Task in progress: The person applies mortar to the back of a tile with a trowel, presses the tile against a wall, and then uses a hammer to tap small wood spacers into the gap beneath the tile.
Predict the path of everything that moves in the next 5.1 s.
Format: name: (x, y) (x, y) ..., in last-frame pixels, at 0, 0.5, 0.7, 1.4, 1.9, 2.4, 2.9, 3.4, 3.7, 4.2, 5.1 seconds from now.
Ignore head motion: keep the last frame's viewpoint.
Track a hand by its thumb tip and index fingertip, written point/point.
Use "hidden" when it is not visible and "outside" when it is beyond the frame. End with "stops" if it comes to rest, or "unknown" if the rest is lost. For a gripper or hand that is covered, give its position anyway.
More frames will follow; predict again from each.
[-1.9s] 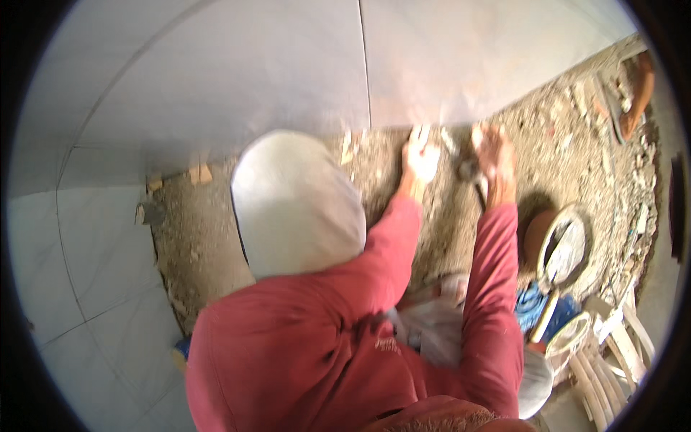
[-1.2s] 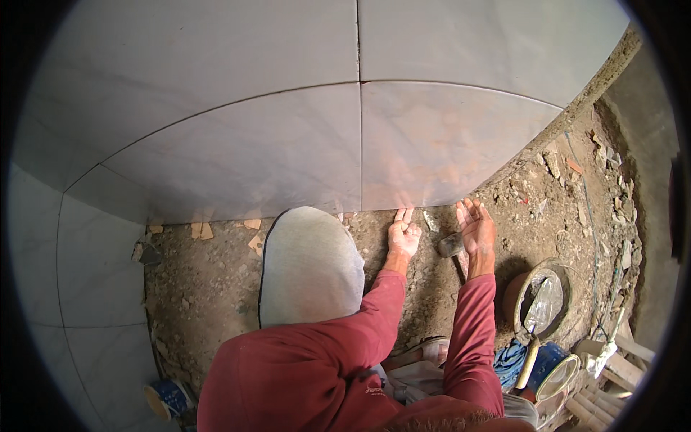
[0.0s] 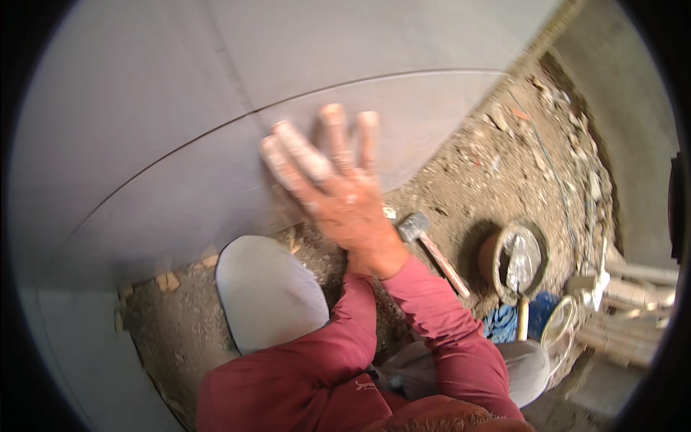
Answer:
rubber mallet with wooden handle: (426, 243) (426, 243) (426, 243) (426, 243) (422, 245) (447, 252) (442, 245) (437, 255) (436, 248) (427, 241) (428, 234)
right hand: (299, 179)/(269, 141) (493, 131)/(499, 106) (527, 142)/(518, 136) (428, 234)/(435, 229) (434, 232)/(423, 236) (460, 258)/(458, 260) (451, 250)/(444, 244) (443, 252)/(436, 243) (444, 249)/(437, 240) (437, 239)/(431, 230) (434, 224)/(427, 219)

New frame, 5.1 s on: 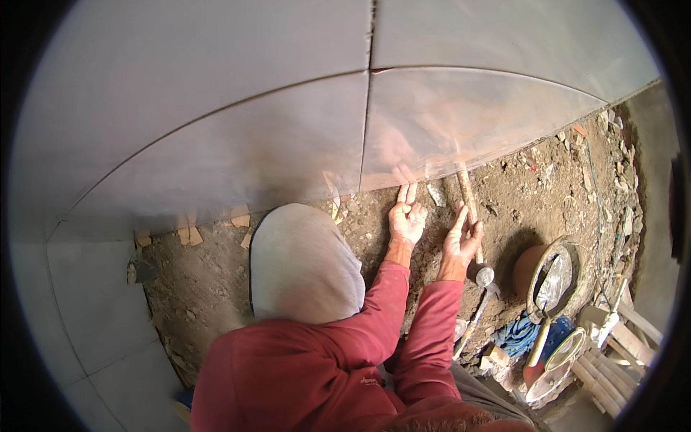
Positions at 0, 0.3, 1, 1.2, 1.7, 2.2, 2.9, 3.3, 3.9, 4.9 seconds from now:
rubber mallet with wooden handle: (475, 232) (476, 242) (485, 261) (483, 267) (483, 254) stops
metal claw hammer: (477, 315) (477, 315) (477, 315) (477, 315) (477, 315) (501, 295) (556, 211) (562, 223) (576, 216) (498, 290)
left hand: (409, 206)/(408, 180) (411, 205)/(411, 180) (399, 202)/(400, 182) (401, 202)/(403, 179) (397, 197)/(400, 177) (403, 204)/(402, 179) stops
right hand: (480, 222)/(474, 214) (479, 227)/(472, 220) (487, 252)/(482, 250) (481, 259)/(478, 262) (483, 272)/(480, 286) (485, 302)/(498, 299) (535, 217)/(543, 219) (536, 236)/(529, 241) (559, 223)/(550, 225) (533, 228)/(534, 238)

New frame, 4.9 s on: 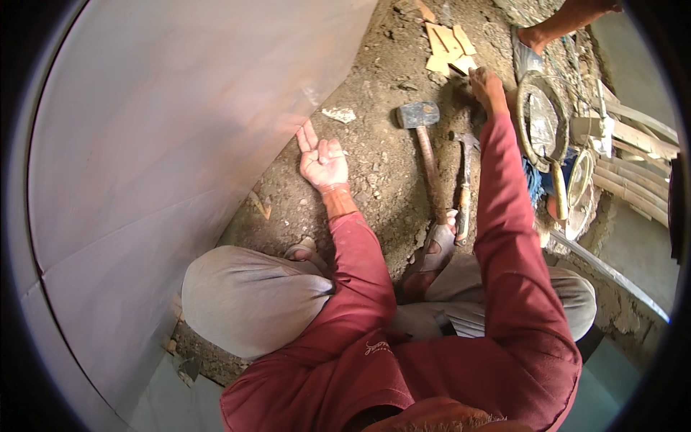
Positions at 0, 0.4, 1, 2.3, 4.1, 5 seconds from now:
beige tile shard spacers: (464, 65) (451, 60) (439, 61) (325, 99) stops
right hand: (458, 73)/(468, 80) (444, 66)/(452, 73) (438, 55)/(447, 67) (338, 109)/(346, 99) (333, 99)/(339, 99) (338, 103)/(346, 97)

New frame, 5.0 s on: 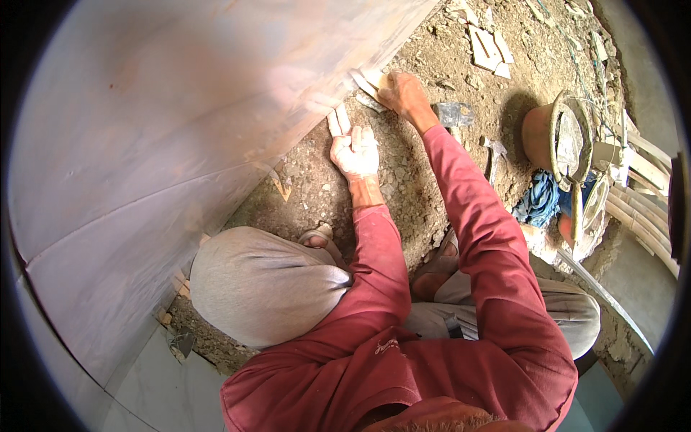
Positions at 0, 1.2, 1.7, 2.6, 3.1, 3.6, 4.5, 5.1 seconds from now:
rubber mallet with wooden handle: (455, 127) (458, 154) (480, 144) (472, 136) (459, 123) (494, 115) (471, 134) (480, 127)
right hand: (382, 90)/(392, 85) (457, 131)/(459, 136) (492, 148)/(486, 141) (476, 137)/(471, 131) (459, 113)/(453, 109) (477, 94)/(465, 94) (475, 127)/(469, 121) (487, 124)/(481, 119)

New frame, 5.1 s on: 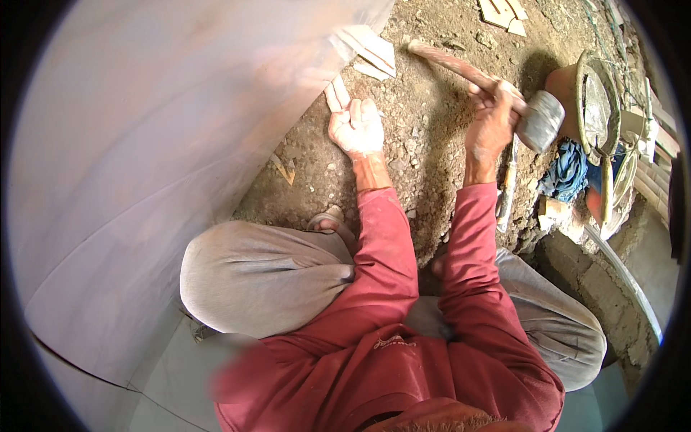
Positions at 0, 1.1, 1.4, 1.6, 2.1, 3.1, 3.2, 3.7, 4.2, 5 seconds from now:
rubber mallet with wooden handle: (497, 91) (479, 93) (463, 88) (481, 90) (496, 93) (456, 72) (467, 68) (491, 96) (518, 114) (510, 111)
right hand: (506, 88)/(498, 82) (489, 90)/(483, 85) (477, 88)/(470, 81) (493, 88)/(485, 81) (505, 91)/(495, 85) (447, 54)/(440, 51) (462, 58)/(452, 53) (497, 90)/(487, 83) (527, 104)/(512, 100) (388, 60)/(402, 45)

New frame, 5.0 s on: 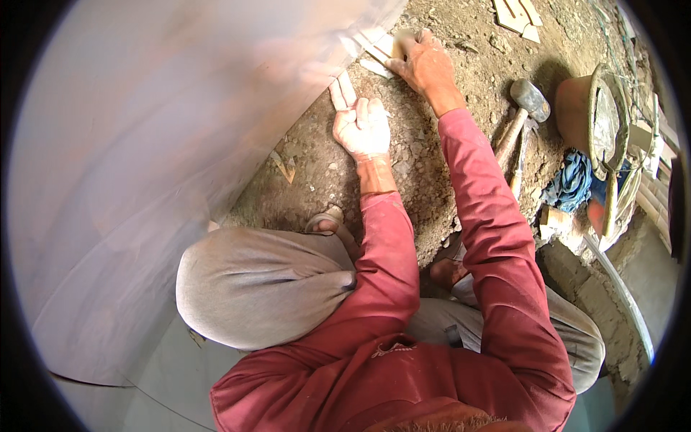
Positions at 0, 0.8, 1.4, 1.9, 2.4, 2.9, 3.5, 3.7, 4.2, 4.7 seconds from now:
rubber mallet with wooden handle: (519, 120) (519, 120) (519, 120) (519, 120) (498, 130) (401, 102) (401, 99) (462, 93) (499, 105) (481, 96)
left hand: (351, 110)/(333, 76) (350, 107)/(334, 76) (349, 110)/(332, 76) (353, 106)/(338, 73) (347, 109)/(336, 77) (330, 102)/(339, 78) (334, 106)/(345, 76) (327, 109)/(334, 79) stops
right hand: (394, 59)/(409, 43) (392, 47)/(395, 50) (387, 57)/(395, 57) (482, 73)/(483, 79) (502, 110)/(495, 111) (396, 80)/(391, 87) (400, 77)/(392, 85) (467, 71)/(457, 73) (503, 97)/(501, 97) (482, 88)/(481, 87)

